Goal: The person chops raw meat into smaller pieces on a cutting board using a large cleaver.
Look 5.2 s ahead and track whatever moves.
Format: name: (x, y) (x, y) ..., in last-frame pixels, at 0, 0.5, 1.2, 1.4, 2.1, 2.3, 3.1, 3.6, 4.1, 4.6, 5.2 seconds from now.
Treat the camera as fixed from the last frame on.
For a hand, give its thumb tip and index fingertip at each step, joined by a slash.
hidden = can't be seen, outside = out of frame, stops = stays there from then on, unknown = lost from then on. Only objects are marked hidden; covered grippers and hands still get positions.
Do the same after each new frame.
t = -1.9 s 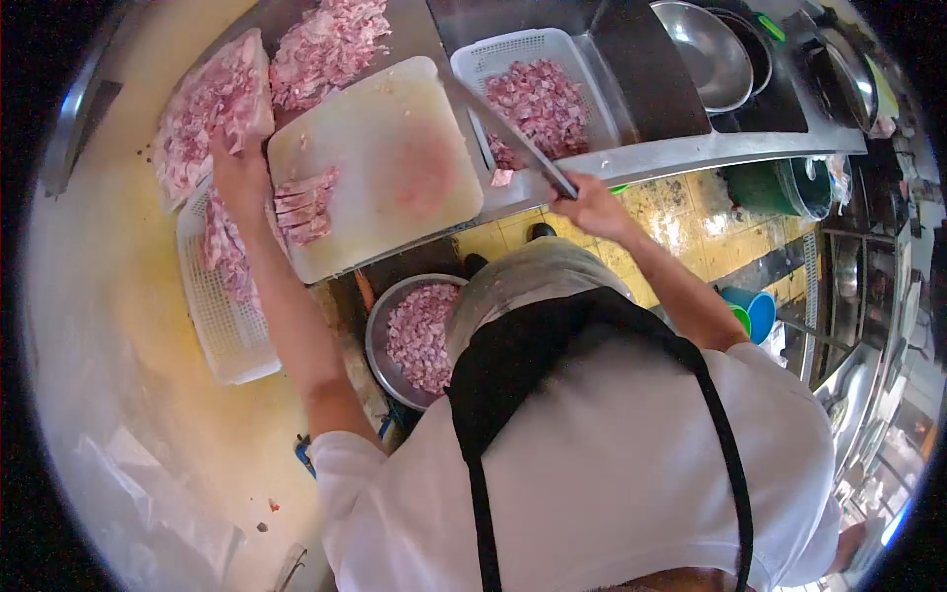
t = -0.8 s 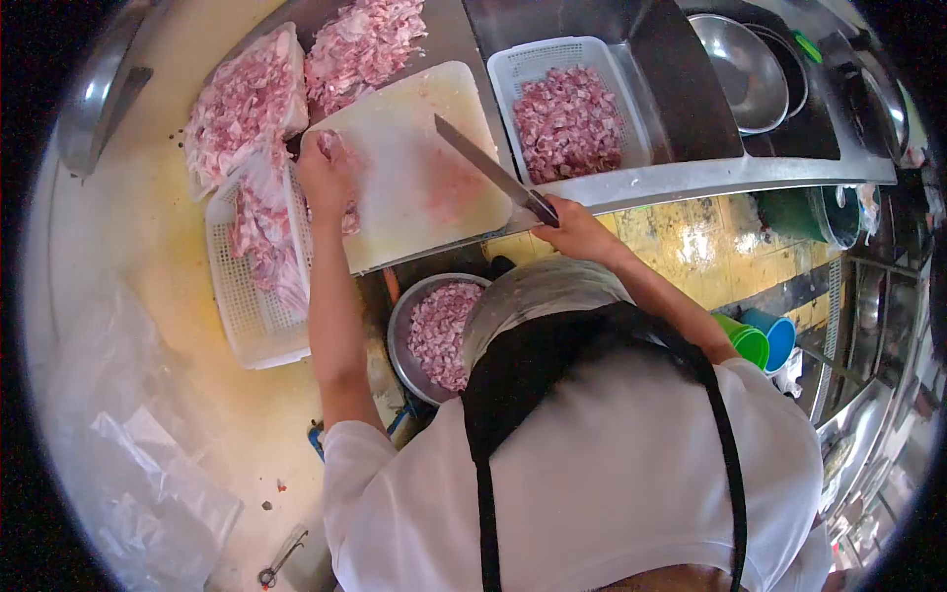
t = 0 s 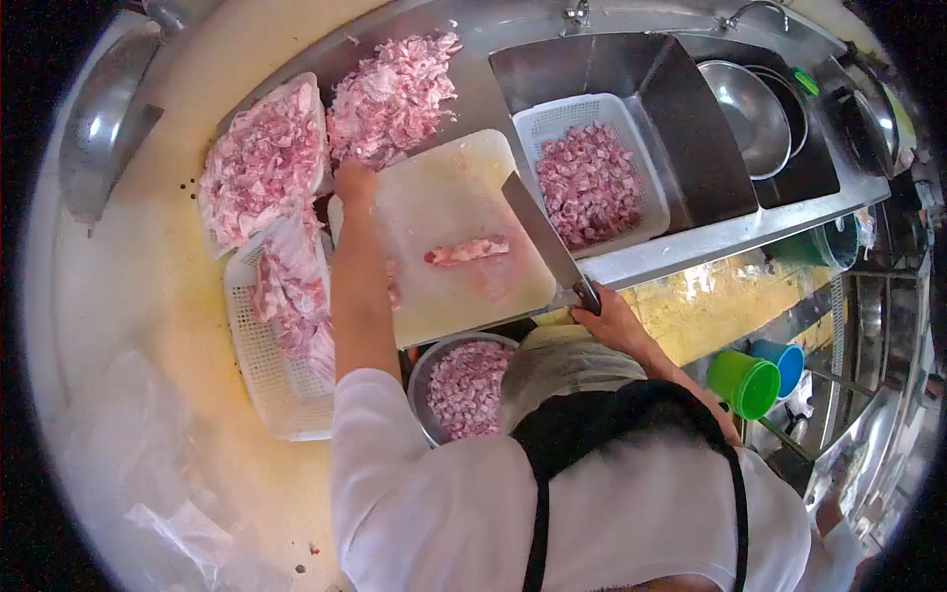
large cleaver: (545, 237) (533, 228) (499, 227) (652, 173) (478, 248) (499, 187) (667, 177) (474, 258) (488, 244) (476, 241) (538, 198)
short pork rib strip: (468, 250) (468, 250) (484, 269) (482, 274) (484, 286) (483, 289) (486, 295) (488, 303) (499, 303) (508, 309) (506, 322)
left hand: (365, 170)/(360, 164) (409, 188)/(408, 183) (460, 304)/(458, 291) (460, 304)/(459, 292) (469, 307)/(466, 298) (460, 311)/(454, 304) (477, 299)/(473, 289) (487, 294)/(481, 285) (490, 291)/(485, 284) (502, 278)/(499, 264) (449, 297)/(437, 288)
right hand: (576, 312)/(582, 290) (570, 305)/(578, 281) (543, 292)/(553, 278) (533, 235)/(548, 211) (530, 309)/(529, 297) (523, 274)/(533, 257) (511, 280)/(522, 253) (532, 313)/(537, 300) (553, 295)/(555, 287) (541, 291)/(543, 281) (518, 268)/(532, 249)

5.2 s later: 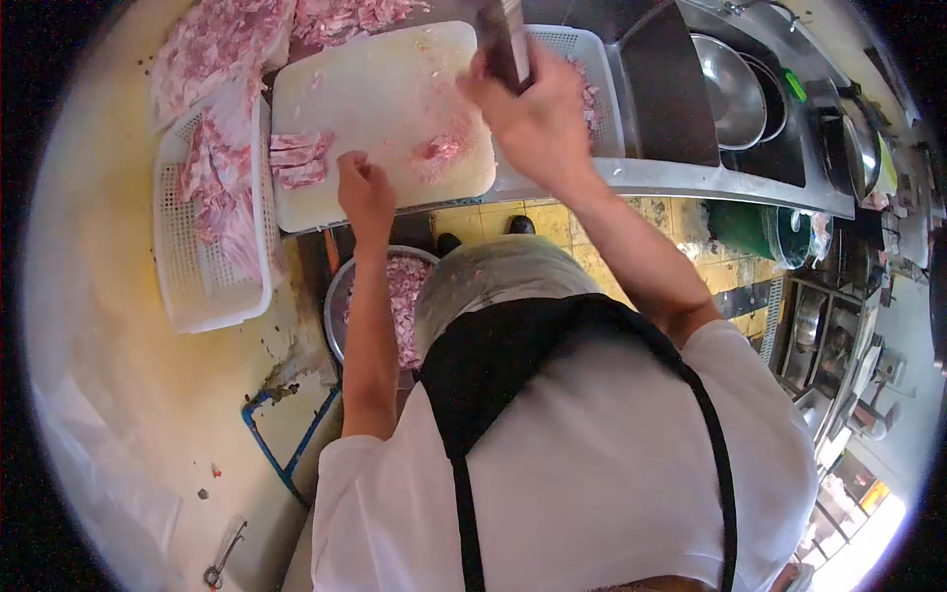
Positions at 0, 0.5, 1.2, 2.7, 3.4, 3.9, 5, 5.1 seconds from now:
large cleaver: (503, 22) (425, 111) (493, 109) (440, 105) (527, 18) (509, 26) (562, 60) (542, 80)
short pork rib strip: (300, 141) (300, 141) (314, 134) (434, 144) (428, 141) (425, 143) hidden hidden
left hand: (379, 164)/(369, 154) (438, 156)/(434, 145) (330, 113)/(321, 106) (412, 167)/(403, 161) (411, 176)/(403, 162) (398, 179)/(391, 166) (389, 136)/(388, 109) (342, 165)/(343, 140)
right hand: (465, 87)/(484, 77) (479, 191)/(486, 191) (525, 190)/(528, 183) (483, 164)/(489, 155) (466, 67)/(479, 63) (454, 94)/(474, 88) (568, 142)/(573, 144) (553, 157)/(556, 161)

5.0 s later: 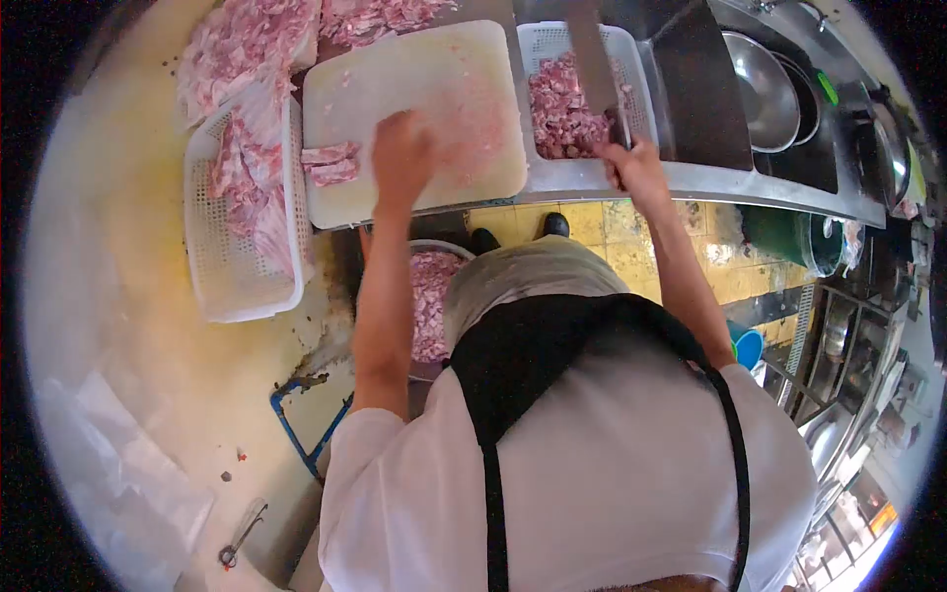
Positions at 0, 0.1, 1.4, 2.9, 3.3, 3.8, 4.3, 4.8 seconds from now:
large cleaver: (592, 62) (572, 82) (412, 169) (475, 67) (445, 129) (565, 49) (492, 106) (536, 91)
short pork rib strip: (333, 173) (333, 173) (363, 198) (450, 152) (449, 154) (454, 157) hidden hidden
left hand: (419, 137)/(418, 111) (374, 164)/(374, 139) (349, 214)/(351, 213) (432, 166)/(430, 158) (439, 169)/(434, 162) (422, 168)/(414, 161) (461, 164)/(453, 155) (366, 85)/(372, 59)
right hand: (599, 146)/(604, 147) (584, 161)/(588, 164) (482, 216)/(489, 203) (510, 157)/(517, 149) (493, 209)/(500, 209) (486, 131)/(498, 128) (536, 189)/(542, 185) (561, 177)/(564, 162)

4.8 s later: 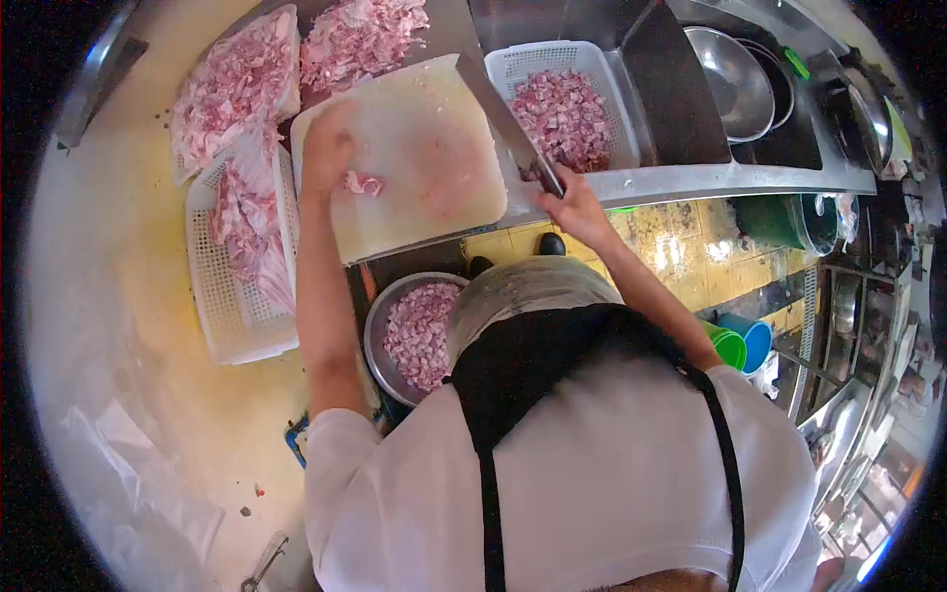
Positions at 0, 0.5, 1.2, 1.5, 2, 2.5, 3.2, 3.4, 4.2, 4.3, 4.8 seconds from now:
large cleaver: (503, 118) (469, 139) (436, 142) (484, 78) (482, 82) (482, 79) (457, 143) (462, 132) (472, 132) (506, 121) (464, 153)
short pork rib strip: (360, 184) (448, 176) (441, 188) (442, 188) (439, 189) (438, 190) (439, 192) (434, 181) hidden hidden hidden
left hand: (346, 131)/(349, 106) (436, 188)/(433, 173) (423, 203)/(418, 197) (421, 208)/(416, 199) (413, 214)/(408, 201) (405, 213)/(400, 205) (428, 208)/(425, 200) (427, 192)/(422, 191) (313, 100)/(301, 95) (298, 114)/(285, 111) (254, 256)/(251, 255)
right hand: (536, 198)/(539, 182) (519, 211)/(527, 198) (484, 195)/(491, 187) (455, 176)/(465, 158) (444, 164)/(452, 161) (457, 145)/(474, 139) (514, 212)/(514, 209) (518, 198)/(520, 185) (530, 198)/(529, 180) (547, 184)/(552, 166) (518, 213)/(521, 189)

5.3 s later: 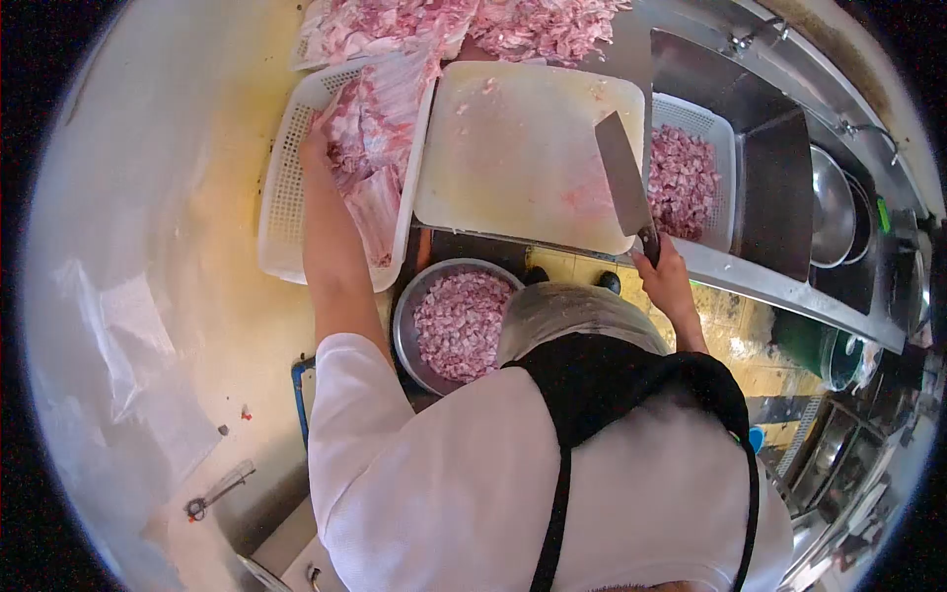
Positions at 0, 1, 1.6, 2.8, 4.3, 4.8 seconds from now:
large cleaver: (624, 178) (626, 174) (647, 189) (649, 194) (668, 212) (664, 216)
slab of pork ribs: (385, 110) (385, 110) (490, 89) (560, 143) (575, 138) (573, 139)
left hand: (325, 124)/(326, 123) (337, 112)/(328, 99) (447, 137)/(458, 109) (352, 131)/(342, 127) (587, 169)/(583, 142) (577, 154)/(577, 124)
right hand: (638, 252)/(650, 236) (633, 251)/(650, 235) (659, 257)/(661, 250) (650, 267)/(660, 260) (683, 278)/(690, 255) (691, 279)/(690, 254)

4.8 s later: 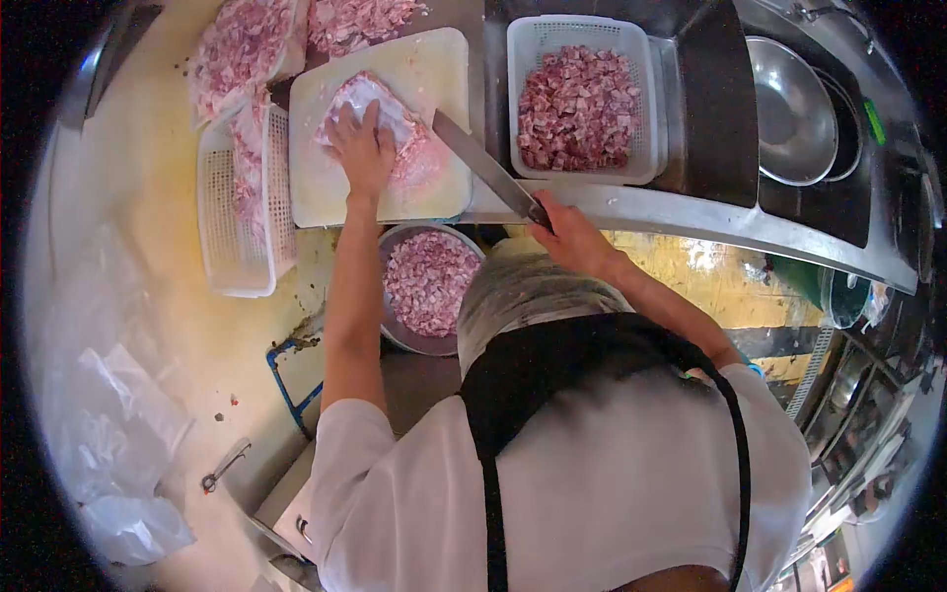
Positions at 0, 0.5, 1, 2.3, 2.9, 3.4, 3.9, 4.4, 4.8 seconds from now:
large cleaver: (484, 166) (437, 130) (361, 100) (400, 128) (445, 175) (349, 114) (359, 127) (405, 155) (402, 180)
slab of pork ribs: (373, 121) (365, 124) (361, 123) (372, 127) (368, 130) (357, 132) (360, 139) (367, 136) (351, 151)
left hand: (386, 132)/(377, 104) (377, 121)/(362, 105) (369, 108)/(356, 94) (376, 119)/(363, 103) (368, 129)/(354, 113) (364, 127)/(351, 109) (371, 132)/(356, 117) (368, 134)/(356, 117) (344, 167)/(330, 154)
right hand: (533, 229)/(536, 199) (474, 190)/(486, 168) (400, 143)/(412, 126) (435, 172)/(450, 155) (483, 224)/(497, 201) (391, 156)/(403, 136) (392, 164)/(405, 148) (455, 214)/(466, 195) (445, 243)/(461, 218)

